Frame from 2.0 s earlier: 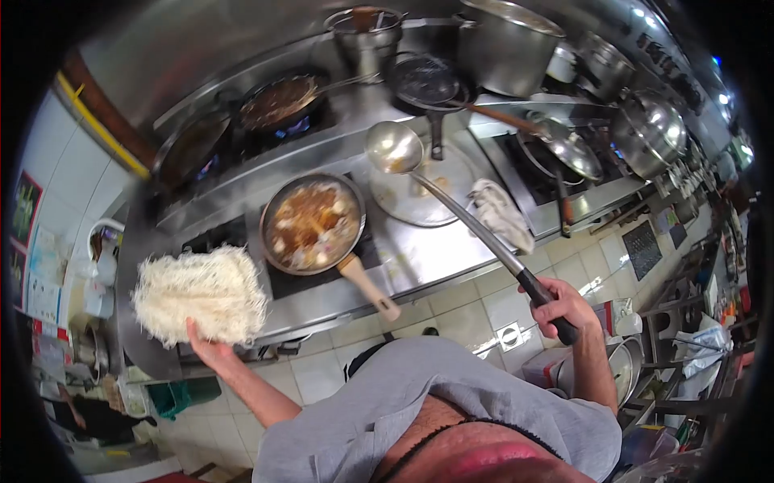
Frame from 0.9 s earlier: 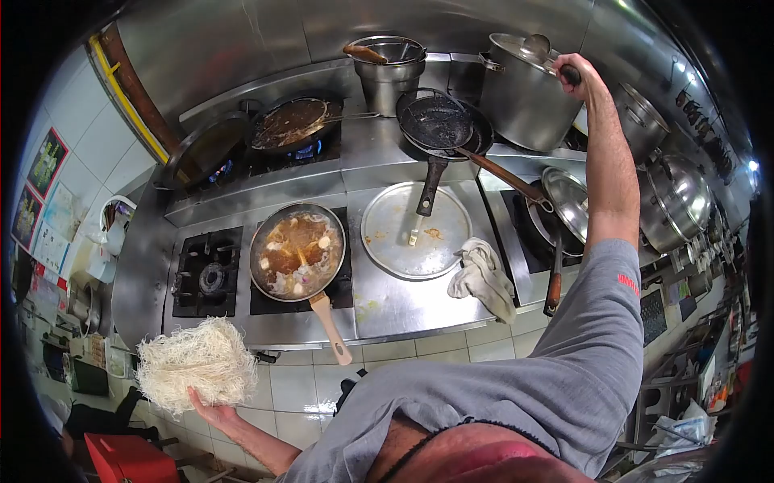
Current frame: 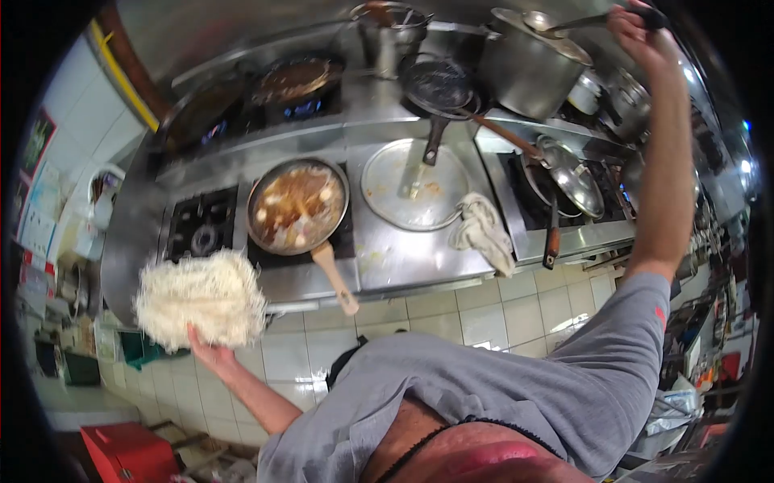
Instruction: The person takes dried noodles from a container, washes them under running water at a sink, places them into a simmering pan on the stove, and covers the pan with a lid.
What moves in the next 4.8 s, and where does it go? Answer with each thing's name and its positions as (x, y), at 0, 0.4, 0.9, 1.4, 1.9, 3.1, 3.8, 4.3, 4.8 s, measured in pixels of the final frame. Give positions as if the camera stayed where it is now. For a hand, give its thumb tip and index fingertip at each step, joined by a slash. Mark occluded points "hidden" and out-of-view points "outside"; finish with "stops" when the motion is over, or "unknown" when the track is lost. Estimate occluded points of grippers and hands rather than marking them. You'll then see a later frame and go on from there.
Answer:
bundle of white dried noodles: (200, 301) (186, 318) (174, 333) (163, 334) (109, 365) (98, 275) (114, 242) (116, 240) (116, 235)
long steel ladle with black handle: (580, 23) (451, 109) (269, 279) (362, 223) (403, 210) hidden hidden hidden hidden
left hand: (189, 327)/(193, 314) (171, 337)/(178, 323) (160, 348)/(168, 334) (148, 353)/(156, 337) (103, 386)/(106, 373) (91, 282)/(97, 276) (110, 238)/(115, 233) (116, 232)/(118, 225) (110, 214)/(112, 210)
right hand: (644, 7)/outside (615, 114)/(566, 117) (304, 344)/(314, 315) (381, 310)/(387, 273) (405, 267)/(423, 256) (132, 179)/(142, 182) (110, 224)/(116, 216) (115, 228)/(118, 230) (114, 228)/(116, 227)

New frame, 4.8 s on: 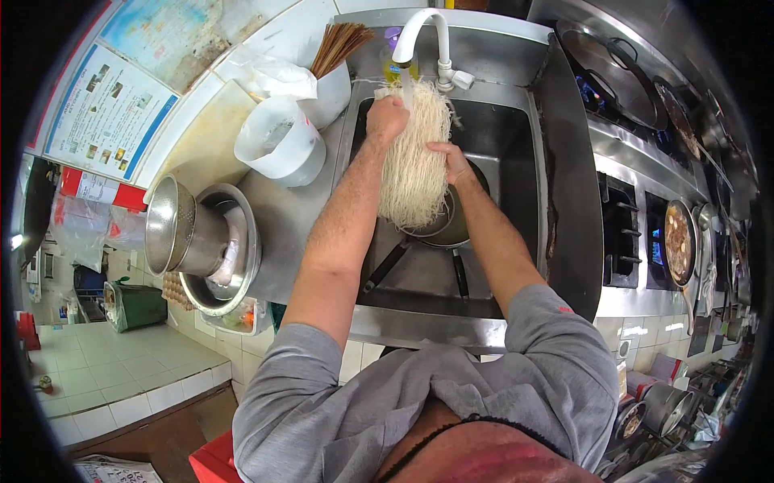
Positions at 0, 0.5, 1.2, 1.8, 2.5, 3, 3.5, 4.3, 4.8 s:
bundle of white dried noodles: (415, 157) (415, 137) (423, 147) (424, 154) (420, 145) (425, 151) (408, 112) (370, 114) (429, 143)
left hand: (404, 110)/(401, 102) (433, 118)/(417, 109) (402, 129)/(414, 127) (415, 156)/(414, 146) (425, 145)/(417, 130) (429, 161)/(421, 147) (405, 120)/(394, 108) (380, 130)/(359, 115) (432, 144)/(425, 130)
right hand: (428, 144)/(414, 141) (406, 126)/(409, 111) (425, 129)/(429, 116) (439, 142)/(437, 126) (420, 131)/(413, 117) (428, 87)/(427, 83) (459, 139)/(455, 137) (448, 137)/(444, 137) (480, 173)/(477, 168)

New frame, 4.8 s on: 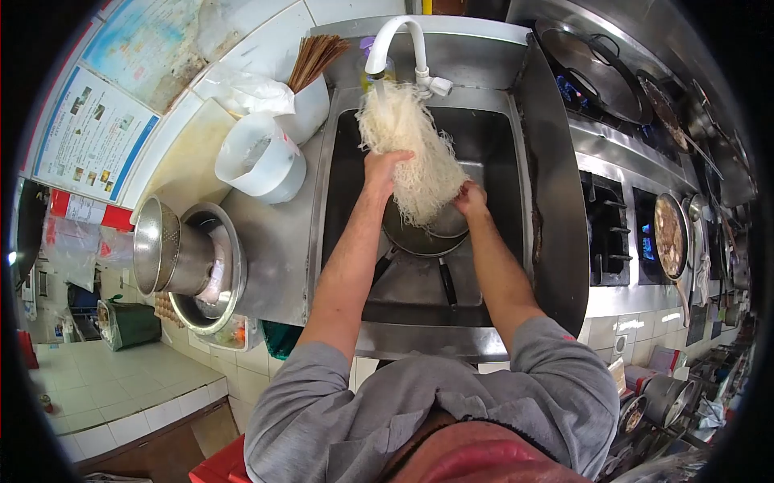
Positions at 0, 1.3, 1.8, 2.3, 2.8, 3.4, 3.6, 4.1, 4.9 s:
bundle of white dried noodles: (409, 152) (367, 134) (358, 125) (360, 128) (401, 151) (410, 133) (399, 157) (354, 200) (522, 442)
white faucet handle: (440, 86) (440, 86) (440, 86) (440, 86) (440, 86) (440, 86) (443, 86) (446, 88) (618, 348)
left hand: (410, 154)/(403, 141) (371, 145)/(359, 127) (365, 134)/(351, 116) (360, 138)/(349, 122) (404, 157)/(394, 139) (410, 141)/(398, 121) (401, 173)/(391, 155) (364, 238)/(338, 218) (497, 481)/(484, 481)
right hand: (462, 180)/(459, 175) (401, 144)/(401, 135) (389, 130)/(398, 126) (391, 134)/(392, 129) (434, 151)/(437, 136) (460, 95)/(472, 84) (440, 93)/(449, 85) (437, 79)/(440, 82) (575, 400)/(579, 394)

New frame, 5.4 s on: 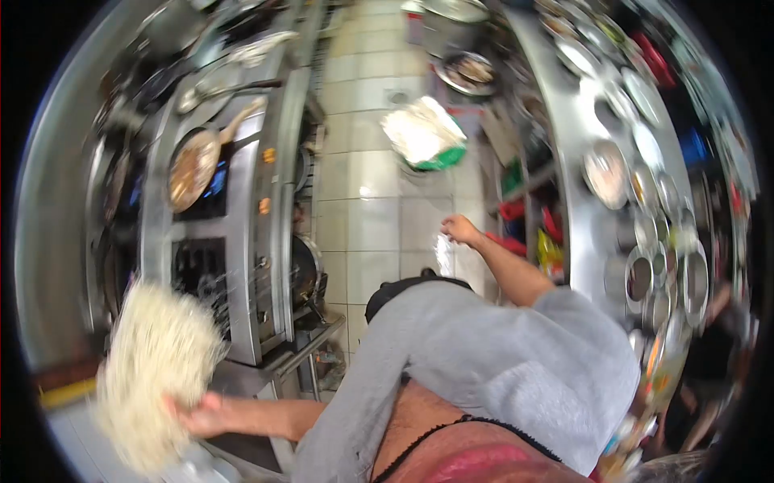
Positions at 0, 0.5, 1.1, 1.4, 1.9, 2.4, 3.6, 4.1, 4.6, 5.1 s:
bundle of white dried noodles: (157, 372) (145, 269) (129, 197) (141, 190) (147, 187) (144, 161) (162, 150) (155, 141) stops
long steel ladle with black handle: (230, 89) (230, 89) (230, 89) (230, 89) (230, 89) (230, 89) (230, 89) (230, 89) (218, 86) (204, 25)
left hand: (162, 401)/(149, 402) (159, 280)/(153, 282) (134, 191)/(126, 210) (147, 180)/(137, 198) (161, 160)/(152, 182) (179, 143)/(156, 166) (164, 150)/(150, 146) (153, 153)/(146, 147) (149, 159)/(141, 155) (150, 155)/(142, 153)
right hand: (441, 230)/(441, 226) (389, 165)/(390, 164) (261, 81)/(260, 81) (246, 83)/(241, 81) (157, 151)/(137, 144) (148, 153)/(139, 154) (172, 149)/(168, 150) (183, 118)/(163, 111) (235, 77)/(233, 79) (238, 3)/(236, 7)

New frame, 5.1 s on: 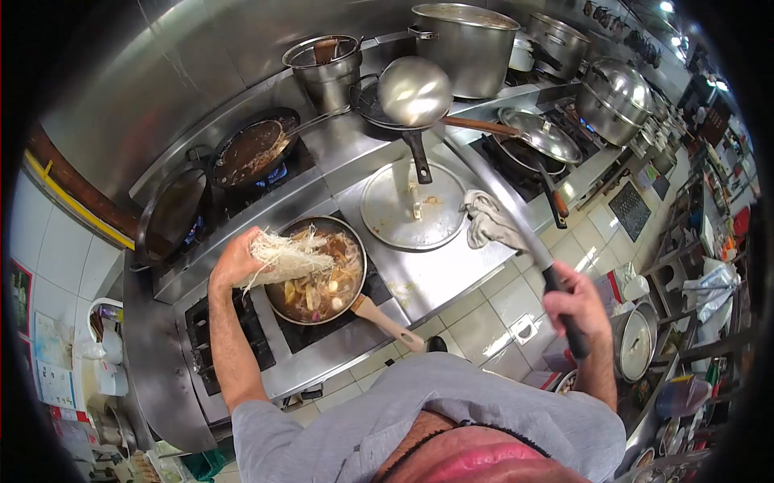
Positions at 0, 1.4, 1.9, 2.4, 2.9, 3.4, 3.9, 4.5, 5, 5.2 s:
bundle of white dried noodles: (288, 257) (303, 255) (291, 272) (312, 290) (311, 284) (312, 273) (316, 263) stops
long steel ladle with black handle: (493, 193) (499, 1) (524, 80) (396, 289) (419, 243) (425, 227) stops
round mesh skimmer with metal handle: (255, 149) (255, 149) (255, 149) (255, 149) (255, 149) (255, 149) (255, 149) (253, 148) (245, 131) (246, 107)
left hand: (271, 267)/(267, 245) (289, 270)/(281, 247) (283, 284)/(283, 256) (302, 305)/(299, 285) (302, 300)/(301, 277) (297, 288)/(297, 260) (297, 277)/(300, 255) (311, 280)/(304, 263) stops
right hand: (545, 301)/(539, 270) outside (601, 85)/(568, 94) (455, 365)/(436, 322) (471, 316)/(459, 276) (467, 277)/(463, 252) (437, 265)/(431, 241) (319, 123)/(329, 118) (299, 133)/(302, 131) (304, 121)/(306, 119)

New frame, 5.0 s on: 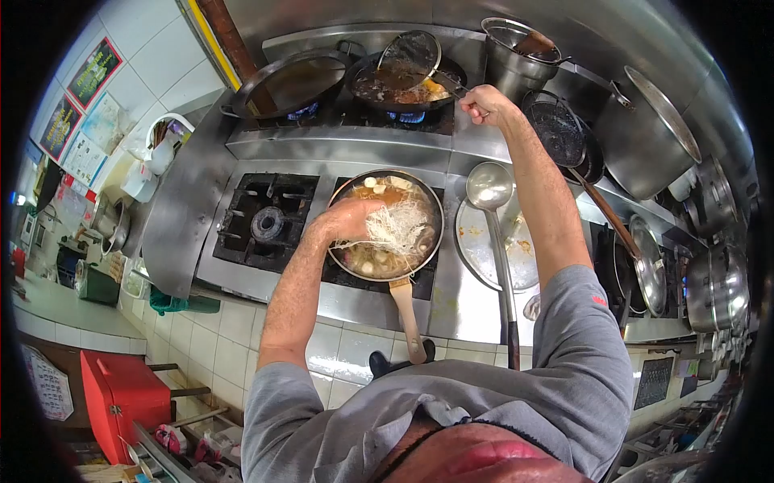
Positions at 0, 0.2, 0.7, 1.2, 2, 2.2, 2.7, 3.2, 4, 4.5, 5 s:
round mesh skimmer with metal handle: (409, 60) (423, 39) (444, 68) (445, 69) (455, 70) (438, 64) (381, 54) (447, 47) (440, 51) (418, 67) (409, 70)
golden fried food piece: (433, 88) (433, 88) (415, 80) (416, 73) (422, 77) (404, 77) (378, 85) (370, 87) stops
right hand: (460, 100)/(464, 101) (473, 93)/(476, 93) (479, 111)/(481, 114) (475, 113)/(476, 113) (484, 125)/(482, 127) (460, 118)/(462, 119) (426, 114)/(427, 106) (494, 112)/(491, 107) (530, 119)/(525, 111) (535, 116)/(528, 109) (524, 118)/(518, 114)

